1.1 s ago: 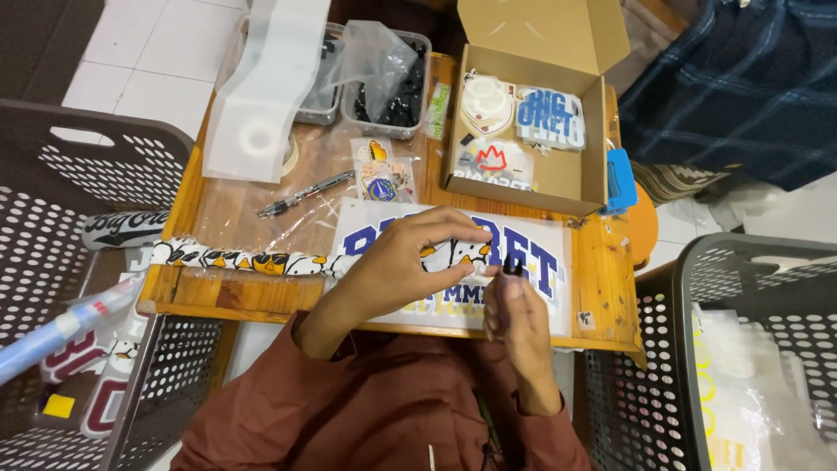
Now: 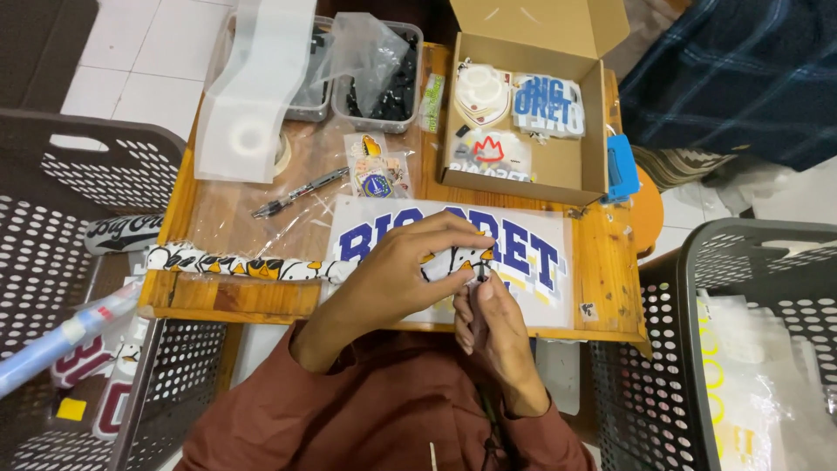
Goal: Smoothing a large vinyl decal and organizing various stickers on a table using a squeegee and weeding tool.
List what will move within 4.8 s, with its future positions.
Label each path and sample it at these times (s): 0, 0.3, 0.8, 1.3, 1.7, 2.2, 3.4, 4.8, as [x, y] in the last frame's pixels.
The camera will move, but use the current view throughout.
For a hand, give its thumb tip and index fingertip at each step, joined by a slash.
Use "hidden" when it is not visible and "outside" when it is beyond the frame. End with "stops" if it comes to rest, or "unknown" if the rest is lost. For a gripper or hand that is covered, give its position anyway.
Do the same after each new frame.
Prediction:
small pink thread snips with black blades: [479, 290] [478, 294] [477, 293] [480, 291] [476, 288] [512, 264] [525, 259] [478, 292]
left hand: [469, 275]/[491, 244] [471, 275]/[492, 245] [471, 277]/[491, 243] [471, 277]/[492, 244] [469, 275]/[494, 246] [475, 281]/[503, 257] [468, 283]/[492, 255] [466, 273]/[491, 240]
right hand: [488, 286]/[459, 287] [486, 288]/[461, 293] [484, 287]/[463, 294] [487, 290]/[465, 294] [481, 287]/[459, 291] [478, 262]/[485, 268] [486, 261]/[486, 263] [493, 281]/[460, 280]

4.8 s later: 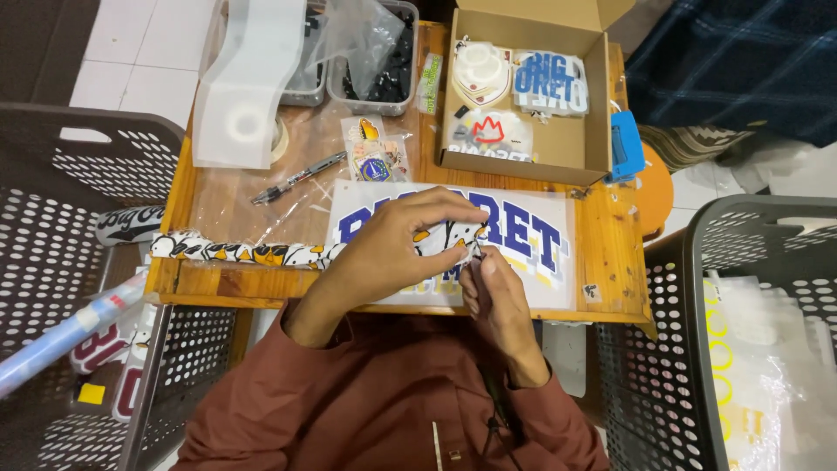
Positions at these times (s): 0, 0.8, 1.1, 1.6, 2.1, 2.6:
small pink thread snips with black blades: [477, 272] [504, 254] [479, 265] [475, 271] stops
right hand: [492, 261]/[459, 260] [501, 253]/[470, 245] [489, 259]/[459, 264] [483, 261]/[454, 268] [489, 259]/[463, 275] [483, 261]/[461, 275]

